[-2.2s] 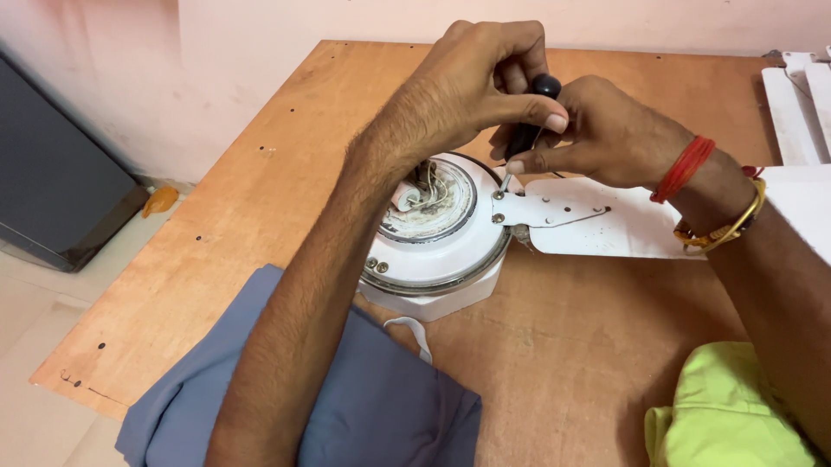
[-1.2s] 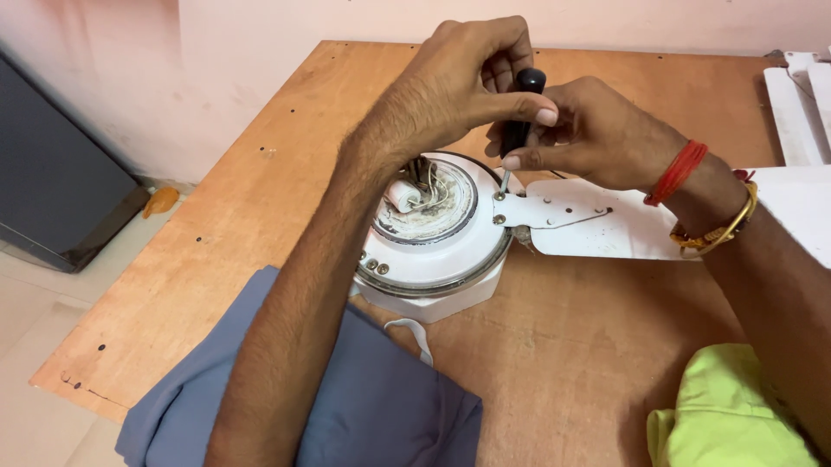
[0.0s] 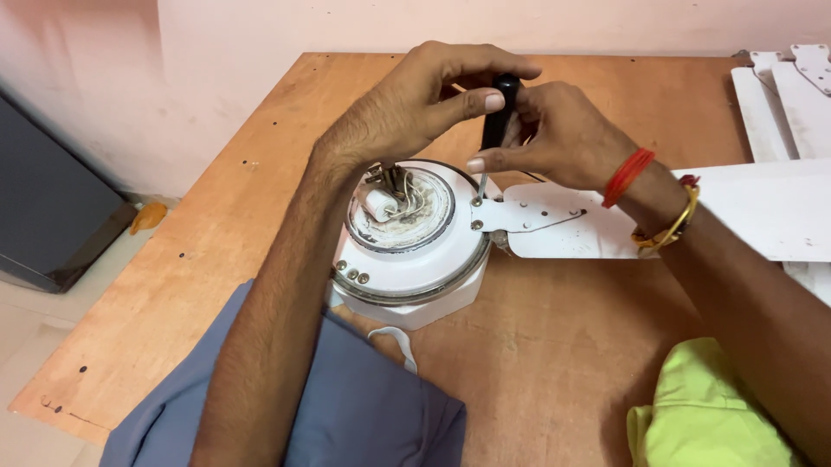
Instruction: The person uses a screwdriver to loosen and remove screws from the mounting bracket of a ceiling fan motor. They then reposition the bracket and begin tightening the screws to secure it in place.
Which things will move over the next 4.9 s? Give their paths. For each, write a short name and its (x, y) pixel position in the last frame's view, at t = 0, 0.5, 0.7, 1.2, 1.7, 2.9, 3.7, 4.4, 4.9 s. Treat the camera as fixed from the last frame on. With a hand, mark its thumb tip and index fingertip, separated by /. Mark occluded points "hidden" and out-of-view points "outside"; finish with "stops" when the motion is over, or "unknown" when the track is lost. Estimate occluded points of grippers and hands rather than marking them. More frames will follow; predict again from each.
left hand: (504, 101)/(530, 68) (500, 101)/(528, 69) (502, 109)/(527, 78) (505, 114)/(528, 84) (505, 107)/(521, 88) (500, 111)/(515, 84) (504, 126)/(497, 97) (502, 117)/(527, 72) (500, 104)/(516, 72)
right hand: (496, 167)/(524, 160) (481, 172)/(507, 164) (477, 172)/(493, 153) (483, 178)/(489, 154) (480, 177)/(496, 155) (474, 176)/(494, 151) (481, 182)/(484, 161) (477, 171)/(483, 157) (478, 169)/(491, 159)

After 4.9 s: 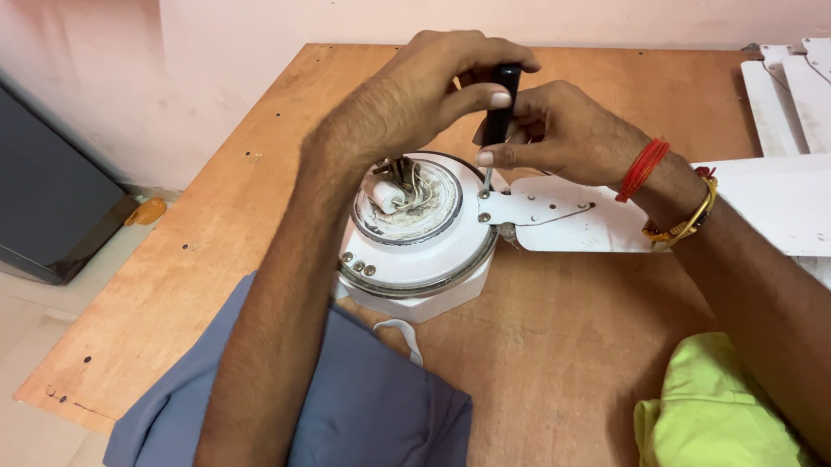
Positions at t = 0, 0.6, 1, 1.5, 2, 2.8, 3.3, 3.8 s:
left hand: (513, 96)/(529, 63) (520, 98)/(547, 57) (528, 90)/(536, 58) (520, 98)/(495, 80) (532, 101)/(475, 92) (523, 105)/(462, 86) (530, 97)/(506, 70) (522, 75)/(532, 52)
right hand: (487, 163)/(500, 152) (484, 160)/(492, 148) (483, 159)/(491, 146) (486, 161)/(503, 152) (482, 163)/(514, 163) (484, 156)/(492, 140) (487, 156)/(493, 147) (491, 153)/(484, 143)

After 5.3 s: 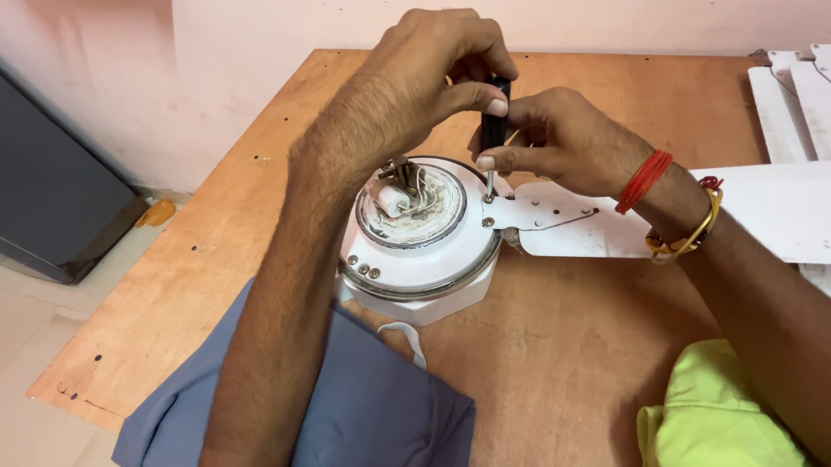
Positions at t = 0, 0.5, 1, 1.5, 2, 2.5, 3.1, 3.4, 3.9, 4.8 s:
left hand: (508, 100)/(499, 77) (505, 101)/(492, 77) (518, 103)/(483, 84) (519, 97)/(502, 70) (534, 102)/(482, 76) (519, 91)/(507, 66) (520, 86)/(516, 67) (530, 100)/(478, 81) (520, 93)/(496, 75) (527, 93)/(471, 75)

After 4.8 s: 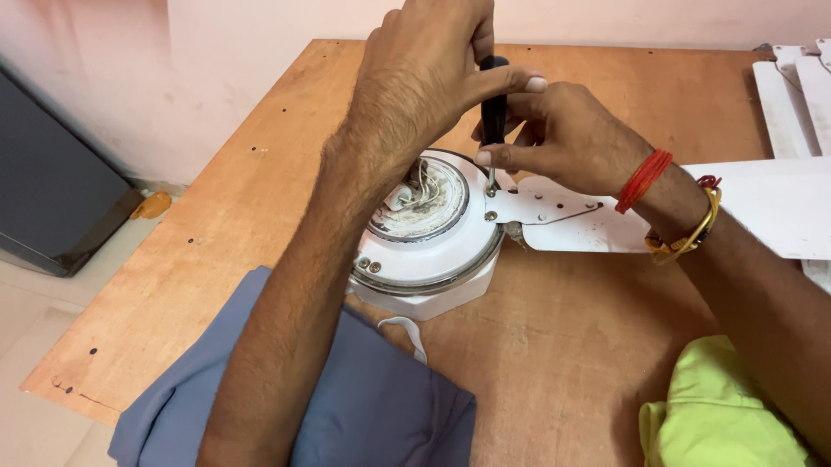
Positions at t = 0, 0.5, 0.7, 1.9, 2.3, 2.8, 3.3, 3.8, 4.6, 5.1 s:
left hand: (535, 84)/(477, 65) (536, 96)/(524, 59) (519, 77)/(523, 54) (529, 98)/(502, 71) (527, 96)/(500, 72) (531, 98)/(513, 79) (524, 87)/(533, 58) (542, 88)/(526, 53) (541, 86)/(544, 66) (531, 90)/(537, 60)
right hand: (482, 161)/(489, 144) (483, 144)/(488, 130) (484, 147)/(489, 133) (490, 154)/(481, 139) (492, 153)/(481, 136) (486, 157)/(479, 142) (491, 144)/(489, 120) (490, 147)/(487, 132) (486, 152)/(511, 140) (489, 156)/(509, 131)

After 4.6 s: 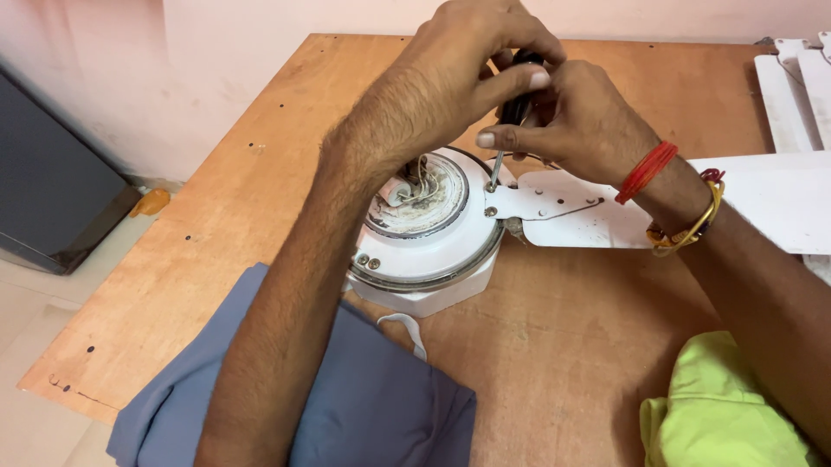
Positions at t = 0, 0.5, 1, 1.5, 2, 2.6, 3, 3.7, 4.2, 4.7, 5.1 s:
left hand: (544, 76)/(548, 56) (535, 80)/(541, 50) (544, 79)/(547, 49) (528, 79)/(549, 44) (540, 77)/(529, 53) (547, 71)/(518, 36) (552, 81)/(504, 58) (539, 70)/(539, 22) (538, 77)/(541, 28) (542, 78)/(495, 59) (531, 66)/(531, 40)
right hand: (488, 145)/(513, 132) (491, 149)/(511, 123) (496, 150)/(509, 135) (492, 149)/(506, 137) (487, 151)/(499, 140) (487, 151)/(495, 142) (484, 154)/(495, 133) (490, 150)/(493, 141) (491, 146)/(491, 130) (494, 143)/(500, 127) (505, 162)/(499, 121)

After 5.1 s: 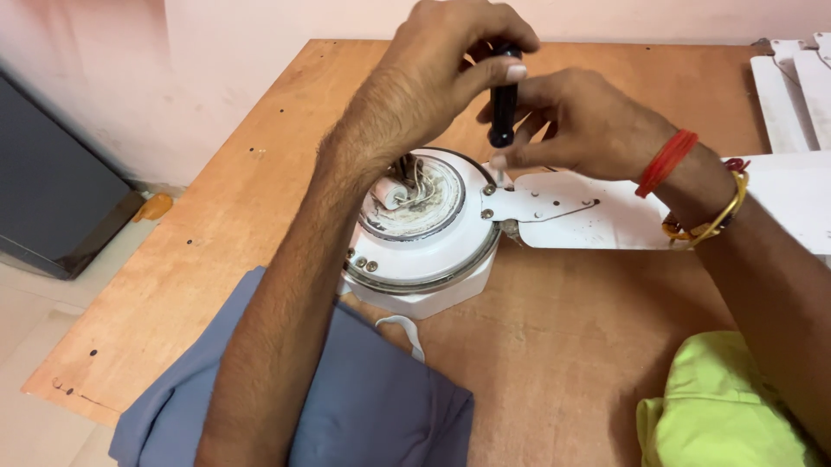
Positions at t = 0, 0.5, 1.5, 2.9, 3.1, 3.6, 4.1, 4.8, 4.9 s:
black-handled screwdriver: (504, 109) (453, 54) (462, 99) (534, 174) (535, 252) (506, 248) stops
small metal screw: (490, 189) (492, 189) (509, 178) (533, 359) (533, 356) (534, 355) (535, 362) hidden hidden
left hand: (526, 70)/(526, 44) outside (476, 44)/(467, 37) (531, 123)/(541, 101) (558, 233)/(568, 204) (526, 237)/(517, 205) (525, 243)/(515, 209) (530, 236)/(517, 205) (530, 237)/(517, 206)
right hand: (502, 164)/(495, 124) (496, 198)/(497, 183) (523, 176)/(507, 169) (550, 371)/(532, 347) (550, 374)/(539, 351) (548, 371)/(537, 348) (548, 390)/(529, 354) (545, 409)/(543, 388) (545, 412)/(545, 390)

